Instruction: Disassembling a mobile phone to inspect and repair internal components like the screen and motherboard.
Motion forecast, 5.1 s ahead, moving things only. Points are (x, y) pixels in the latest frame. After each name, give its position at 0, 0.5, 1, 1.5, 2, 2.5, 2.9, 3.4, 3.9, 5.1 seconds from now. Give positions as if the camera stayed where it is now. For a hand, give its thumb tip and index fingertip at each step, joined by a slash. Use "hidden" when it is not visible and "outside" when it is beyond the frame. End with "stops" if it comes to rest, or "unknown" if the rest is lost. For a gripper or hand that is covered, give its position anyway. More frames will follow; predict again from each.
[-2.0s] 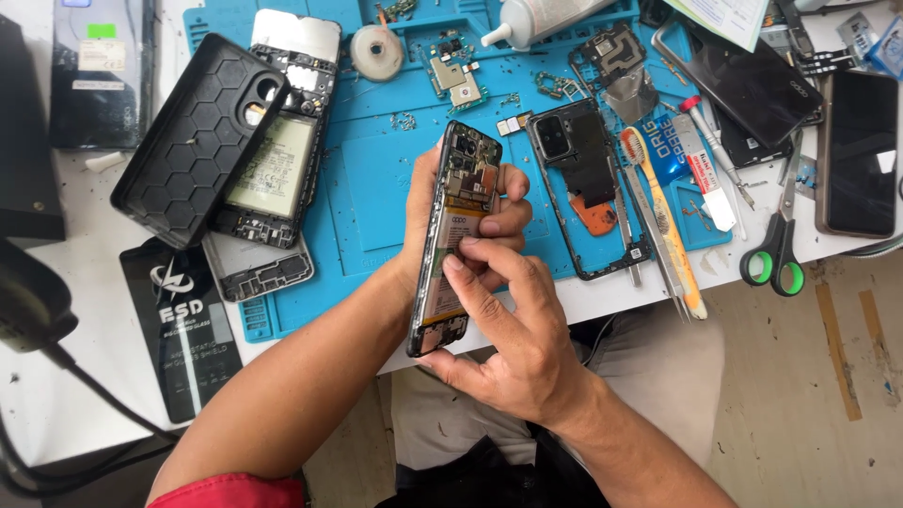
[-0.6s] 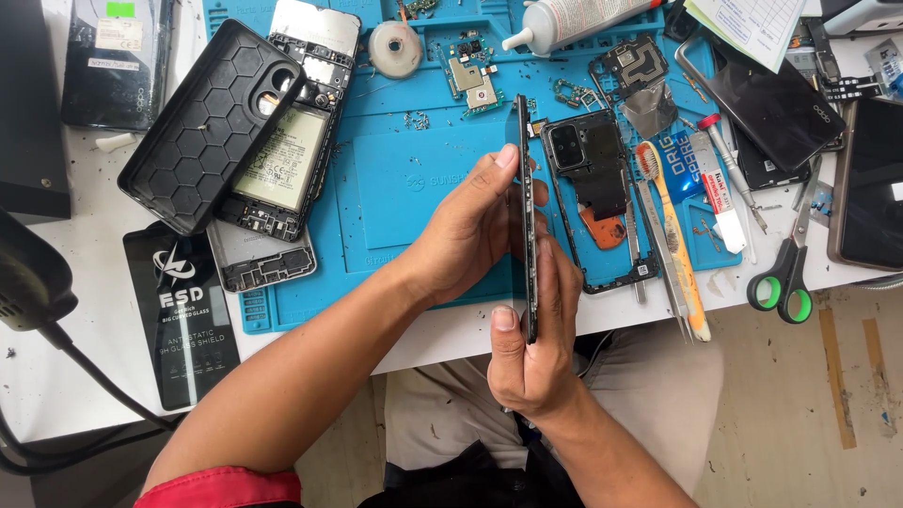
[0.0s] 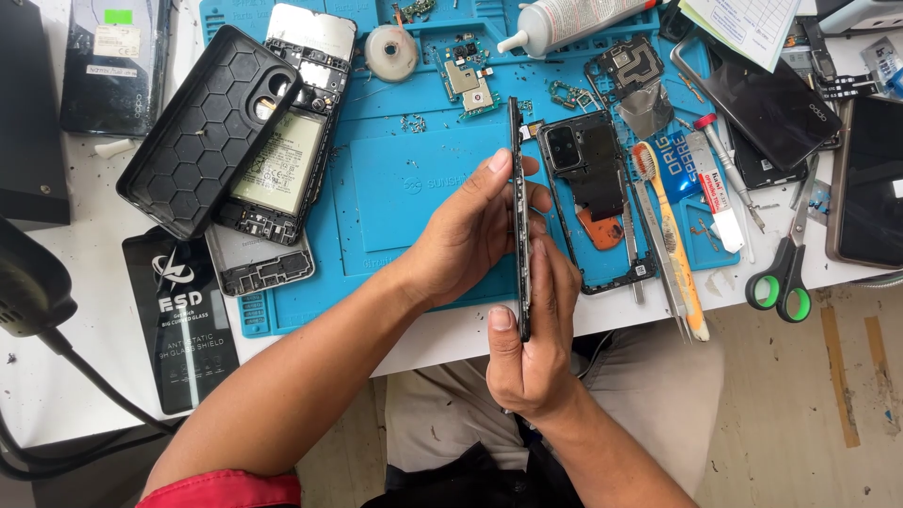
Oppo phone with exposed battery: (519, 219) (520, 219) (503, 211) (532, 211) (532, 213) (530, 217) (533, 217) (538, 214) (557, 235) (532, 244)
small phone speaker cover plate: hidden hidden hidden (534, 298) (528, 306) (526, 304) (528, 306) (533, 305) (535, 314) (481, 327)
left hand: (495, 163)/(536, 169) (503, 165)/(531, 166) (485, 152)/(524, 166) (506, 146)/(564, 165) (537, 159)/(577, 167) (536, 158)/(580, 167) (538, 157)/(584, 167) (547, 156)/(586, 168) (548, 168)/(610, 193) (528, 193)/(605, 231)
right hand: (497, 308)/(537, 244) (504, 308)/(537, 242) (502, 309)/(530, 246) (548, 331)/(583, 263) (515, 402)/(522, 374) (513, 408)/(528, 411) (520, 403)/(541, 433) (521, 413)/(549, 437) (534, 420)/(522, 403) (636, 257)/(645, 261)

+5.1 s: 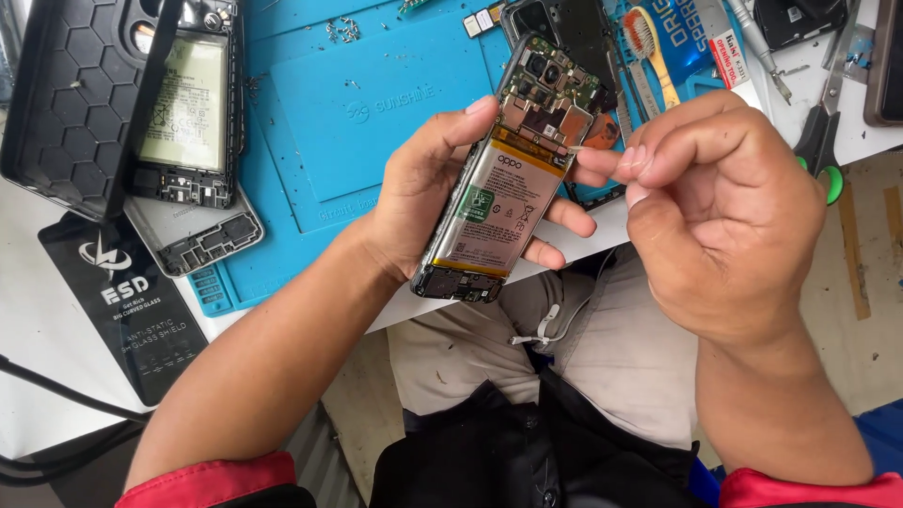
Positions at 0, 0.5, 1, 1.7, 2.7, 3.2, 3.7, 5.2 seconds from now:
Oppo phone with exposed battery: (508, 172) (505, 173) (511, 180) (505, 182) (504, 177) (503, 178) (503, 182) (508, 198)
small phone speaker cover plate: (459, 285) (456, 284) (452, 290) (451, 292) (456, 288) (456, 289) (452, 291) (443, 299)
left hand: (492, 104)/(600, 140) (490, 107)/(604, 152) (497, 112)/(596, 144) (492, 110)/(594, 139) (486, 102)/(589, 129) (490, 108)/(593, 134) (493, 110)/(594, 138) (510, 129)/(587, 181)
right hand: (642, 170)/(654, 173) (627, 167)/(640, 173) (632, 159)/(646, 156) (571, 159)/(617, 142) (641, 157)/(630, 132) (647, 169)/(632, 133) (629, 144)/(627, 124) (563, 154)/(610, 82)

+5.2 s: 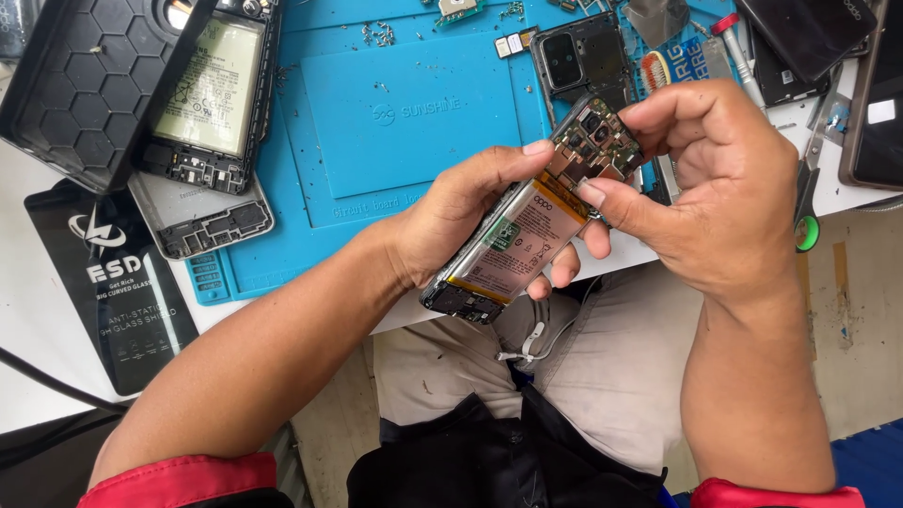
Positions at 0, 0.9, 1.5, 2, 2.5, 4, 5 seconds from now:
Oppo phone with exposed battery: (532, 212) (534, 211) (531, 227) (537, 216) (550, 214) (491, 141) (496, 140)
small phone speaker cover plate: (463, 305) (459, 308) (438, 325) (408, 340) (476, 305) (476, 260) (480, 263)
left hand: (551, 146)/(612, 203) (544, 144)/(618, 203) (545, 154)/(611, 222) (539, 142)/(599, 226) (563, 129)/(638, 190) (433, 56)/(554, 73) (451, 59)/(547, 83)
right hand: (584, 176)/(637, 114) (598, 181)/(656, 124) (591, 195)/(632, 142) (607, 180)/(655, 121) (604, 178)/(646, 131) (553, 248)/(561, 238) (560, 257)/(569, 243)

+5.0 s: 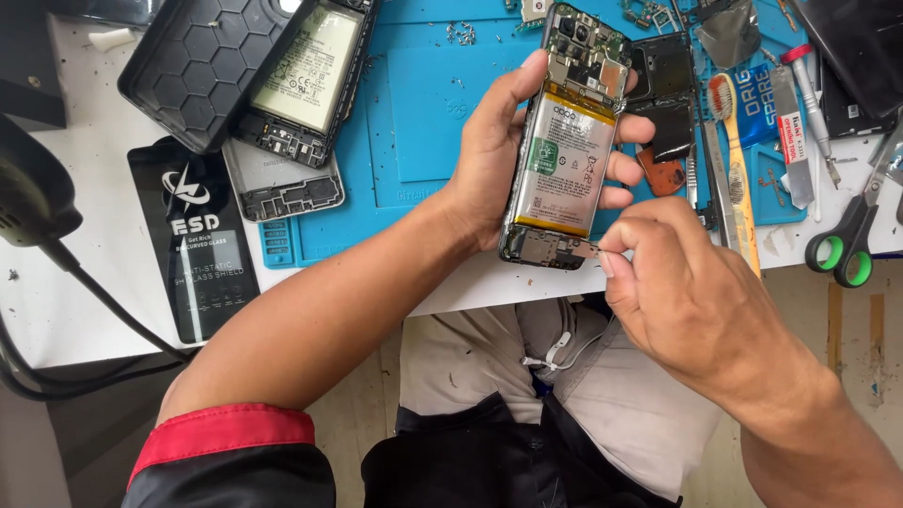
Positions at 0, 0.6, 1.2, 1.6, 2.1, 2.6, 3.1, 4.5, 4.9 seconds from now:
Oppo phone with exposed battery: (569, 138) (547, 114) (567, 124) (612, 110) (718, 97) (746, 109) (743, 111) (718, 182) (732, 172)
small phone speaker cover plate: (549, 250) (701, 94) (697, 58) stops
left hand: (538, 57)/(627, 88) (502, 45)/(602, 51) (535, 52)/(634, 64) (610, 92)/(609, 60) (632, 133)/(649, 49) (662, 198)/(683, 105) (652, 167)/(690, 82) (644, 168)/(691, 129) (645, 158)/(675, 118)
right hand: (615, 259)/(626, 246) (748, 123)/(759, 113) (732, 97)/(735, 91) (594, 237)/(620, 155) (705, 188)/(704, 135) (727, 198)/(733, 131) (706, 204)/(706, 128) (703, 279)/(714, 182) (706, 271)/(719, 183)

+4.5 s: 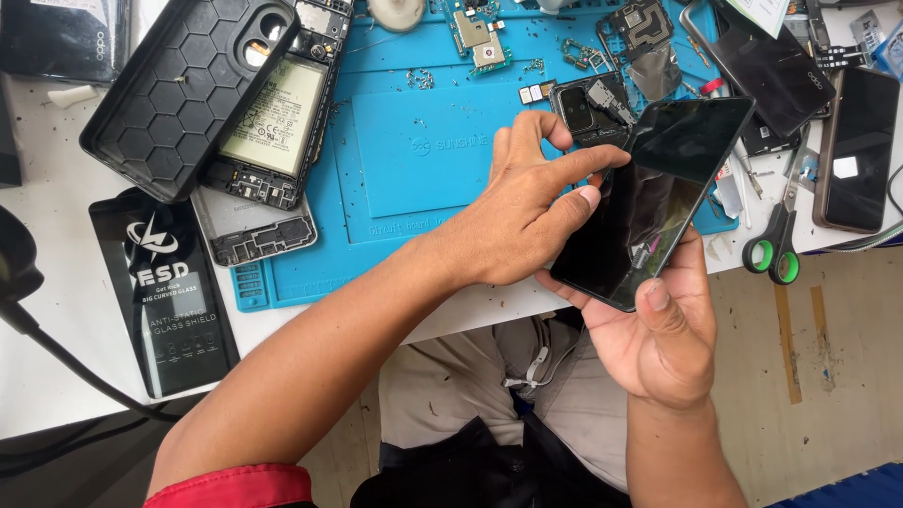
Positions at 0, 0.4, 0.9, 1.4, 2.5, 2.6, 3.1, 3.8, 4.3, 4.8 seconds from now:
Oppo phone with exposed battery: (652, 202) (662, 193) (611, 160) (553, 133) (549, 160) (551, 162) (553, 160) (546, 161) (545, 160) (550, 148)
left hand: (589, 193)/(626, 156) (588, 185)/(611, 148) (615, 182)/(601, 185) (519, 144)/(609, 152) (512, 137)/(614, 167) (515, 140)/(612, 165) (516, 147)/(613, 158) (512, 149)/(598, 147) (500, 137)/(627, 151) (510, 133)/(610, 143)
right hand: (648, 288)/(649, 202) (649, 281)/(653, 202) (569, 262)/(589, 193) (540, 266)/(567, 199) (561, 259)/(586, 219) (563, 258)/(590, 221) (556, 256)/(587, 230) (563, 251)/(570, 227) (580, 266)/(580, 255) (594, 247)/(593, 229)

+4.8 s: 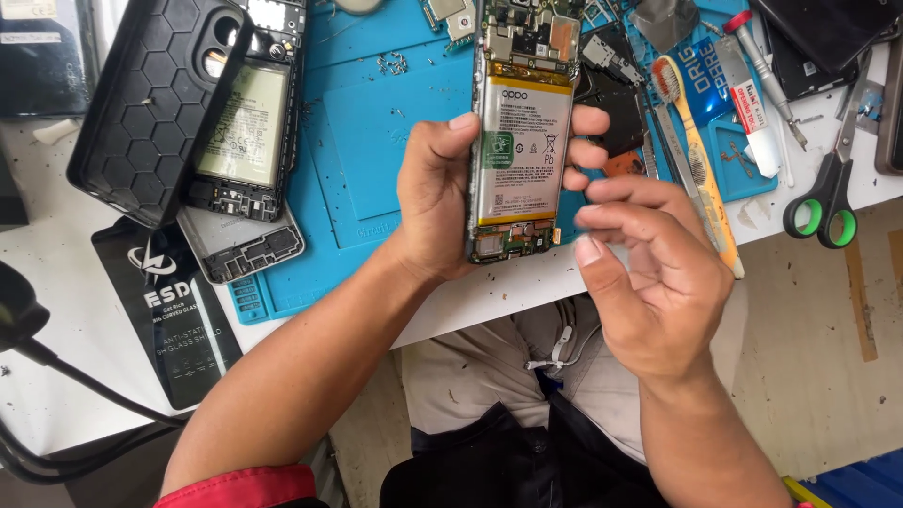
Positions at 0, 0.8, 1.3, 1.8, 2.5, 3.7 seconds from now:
Oppo phone with exposed battery: (522, 133) (543, 144) (472, 124) (469, 118) (455, 109) (453, 119)
thin rounded pry tool with blue patch: (865, 106) (865, 106) (865, 106) (865, 106) hidden (747, 29)
left hand: (470, 124)/(595, 117) (462, 56)/(551, 48) (371, 50)/outside (411, 93)/outside (407, 64)/outside (400, 72)/(519, 2)
right hand: (586, 238)/(586, 217) (584, 251)/(580, 194) (598, 242)/(610, 203) (701, 81)/(681, 63) (645, 53)/(640, 22) (753, 60)/(794, 52)

